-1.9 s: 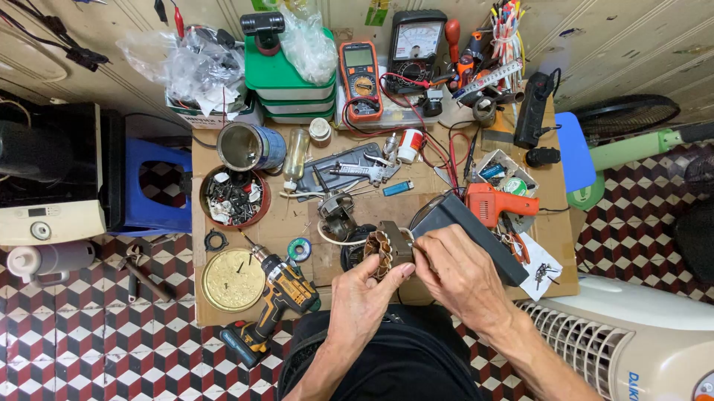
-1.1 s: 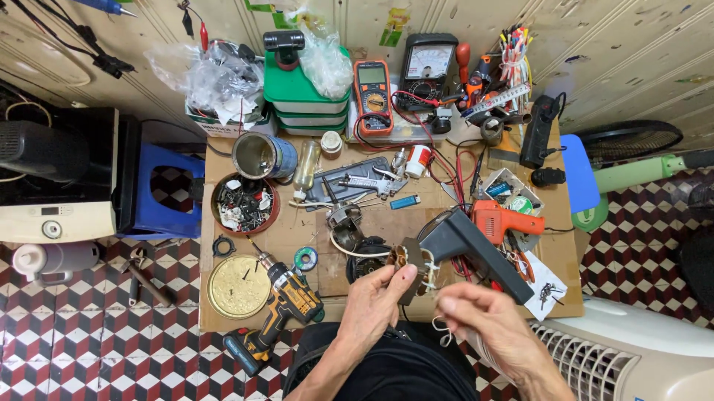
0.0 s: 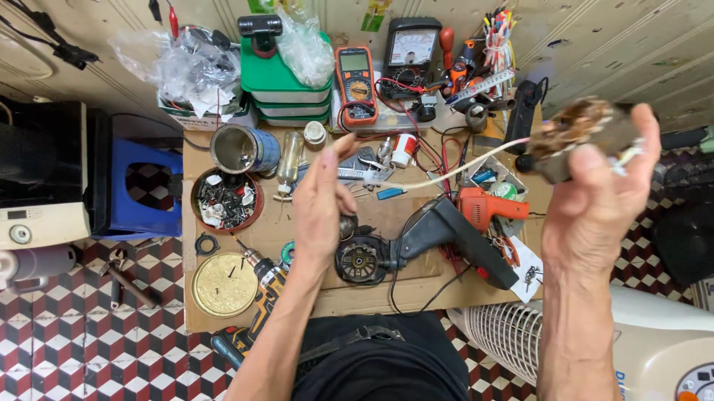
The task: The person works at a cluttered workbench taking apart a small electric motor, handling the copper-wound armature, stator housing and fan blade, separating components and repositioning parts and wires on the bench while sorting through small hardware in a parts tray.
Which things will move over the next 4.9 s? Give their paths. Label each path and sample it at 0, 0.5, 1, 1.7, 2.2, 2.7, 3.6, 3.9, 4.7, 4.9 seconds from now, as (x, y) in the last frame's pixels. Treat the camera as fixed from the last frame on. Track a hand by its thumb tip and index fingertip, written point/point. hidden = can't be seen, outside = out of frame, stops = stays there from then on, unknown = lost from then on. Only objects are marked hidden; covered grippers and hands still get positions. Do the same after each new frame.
copper-wound motor stator with white lead: (582, 138) (457, 238) (394, 237) (484, 266) (508, 274) (495, 275) (423, 240) (411, 242) (410, 255) (400, 253)
blue-labelled tin can: (243, 150) (243, 150) (243, 150) (248, 150) (393, 202) (401, 214) (352, 222) (212, 276) (190, 299) (196, 297)
left hand: (327, 155)/(349, 137) (308, 271)/(299, 260) (238, 262)/(230, 251) (256, 176)/(253, 164) (387, 234)/(392, 224) (385, 246)/(369, 197) (372, 252)/(318, 199) (248, 286)/(161, 272) (220, 319)/(158, 276) (216, 322)/(164, 280)
right hand: (582, 155)/(643, 104) (434, 249)/(485, 206) (375, 256)/(408, 200) (456, 275)/(509, 242) (479, 279)/(539, 253) (469, 282)/(520, 254) (408, 258)/(429, 216) (396, 259)/(419, 215) (394, 268)/(424, 225) (383, 269)/(411, 223)

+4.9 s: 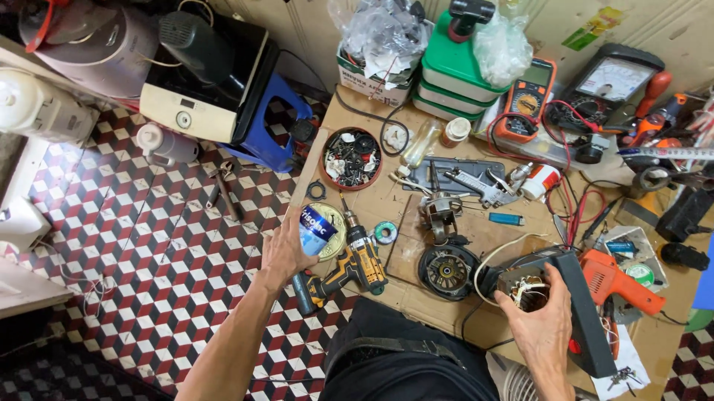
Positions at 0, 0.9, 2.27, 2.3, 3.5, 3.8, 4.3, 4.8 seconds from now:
copper-wound motor stator with white lead: (524, 288) (462, 269) (609, 342) (608, 341) (604, 330) (605, 332) (600, 325) (601, 331)
blue-labelled tin can: (314, 232) (291, 238) (506, 236) (506, 236) (507, 231) (515, 252) (482, 199) (492, 208)
left hand: (317, 260)/(295, 204) (303, 250)/(301, 215) (502, 254)/(494, 229) (503, 254)/(495, 229) (507, 245)/(495, 224) (510, 264)/(501, 240) (507, 219)/(478, 176) (507, 227)/(482, 183)
right hand: (498, 294)/(551, 265) (448, 287)/(476, 240) (580, 341)/(644, 329) (580, 340)/(642, 327) (576, 330)/(636, 314) (574, 331)/(633, 315) (572, 326)/(631, 307) (572, 330)/(632, 313)

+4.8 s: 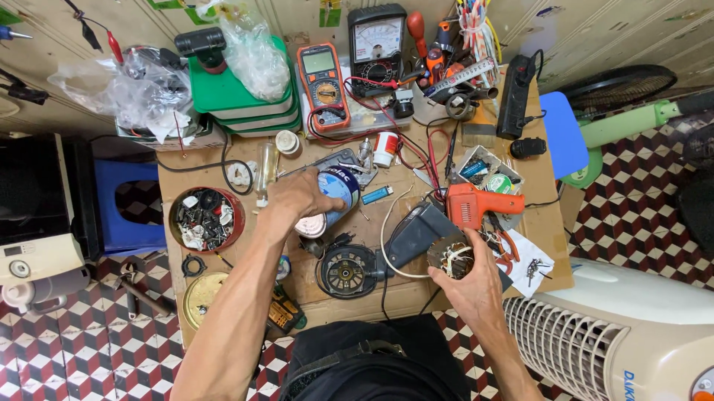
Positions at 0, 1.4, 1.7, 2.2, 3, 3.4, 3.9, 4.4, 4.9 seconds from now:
copper-wound motor stator with white lead: (452, 257) (446, 255) (449, 253) (446, 251) (444, 252) (446, 251) (443, 256) (381, 267) (423, 265)
blue-labelled tin can: (328, 198) (337, 156) stops
left hand: (345, 209)/(312, 178) (374, 218)/(370, 215) (407, 254)/(406, 234) (352, 226)/(357, 220) (351, 240)/(353, 241) (358, 223)/(359, 218) (362, 219)/(366, 215) (224, 310)/(226, 310) (335, 252)/(332, 243)
right hand: (431, 271)/(468, 228) (426, 269)/(460, 228) (427, 268)/(458, 228) (426, 267)/(454, 228) (425, 266)/(455, 227) (426, 266)/(455, 227) (424, 272)/(453, 230) (368, 285)/(386, 233) (404, 281)/(434, 235)

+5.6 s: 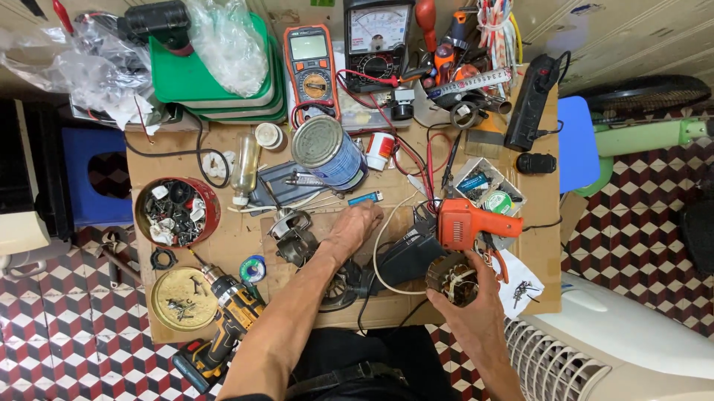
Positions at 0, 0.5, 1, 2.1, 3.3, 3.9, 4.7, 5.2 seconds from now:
copper-wound motor stator with white lead: (453, 278) (416, 280) (389, 295) (400, 285) (368, 244) (370, 247) (385, 244) (382, 242)
blue-labelled tin can: (328, 153) (328, 153) (328, 153) (329, 154) (360, 225) stops
left hand: (377, 220)/(376, 218) (332, 237)/(340, 223) (298, 268)/(308, 247) (321, 178)/(264, 140) (355, 277)/(318, 218) (345, 272)/(325, 229) (363, 240)/(357, 236) (363, 250)/(354, 237)
right hand: (431, 294)/(468, 252) (394, 298)/(431, 249) (367, 315)/(401, 264) (380, 305)/(415, 256) (371, 268)/(372, 211) (377, 270)/(413, 211) (456, 250)/(454, 235) (551, 250)/(555, 241)

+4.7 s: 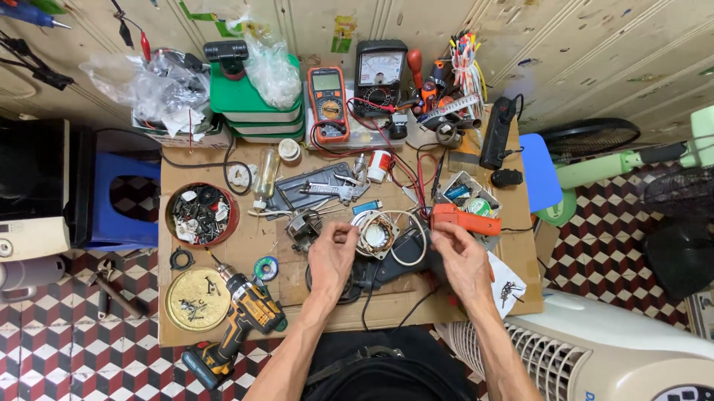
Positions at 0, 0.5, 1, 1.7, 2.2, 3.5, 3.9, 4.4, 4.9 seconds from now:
orange-handled pliers: (476, 261) (476, 261) (475, 248) (504, 274) (403, 277) (370, 277) (373, 281) (358, 277) (358, 279)
left hand: (358, 230)/(351, 229) (357, 238)/(350, 229) (356, 241)/(350, 235) (339, 241)/(335, 232) (344, 243)/(345, 234) (342, 244)/(341, 238) (342, 244)/(342, 238) (343, 246)/(342, 241) (347, 251)/(346, 247)
right hand: (437, 237)/(434, 227) (521, 254)/(524, 247) (470, 254)/(481, 251) (502, 263)/(504, 261) (404, 271)/(394, 267) (361, 288)/(358, 288) (370, 289)/(366, 290) (356, 285)/(349, 282) (352, 286)/(363, 275)

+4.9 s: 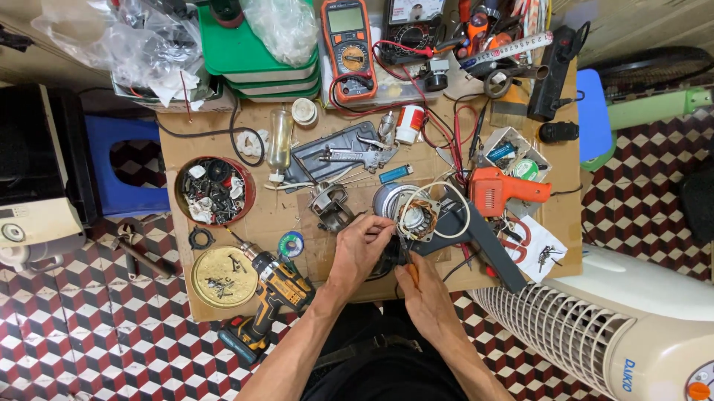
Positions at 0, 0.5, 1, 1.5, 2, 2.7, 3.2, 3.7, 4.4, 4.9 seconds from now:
right hand: (400, 268)/(408, 252) (394, 263)/(410, 252) (393, 262)/(409, 254) (393, 262)/(408, 259) (389, 268)/(408, 255) (391, 266)/(407, 260) (401, 263)/(410, 267) (400, 256)/(394, 273) (393, 252)/(392, 274) (395, 251)/(394, 277)

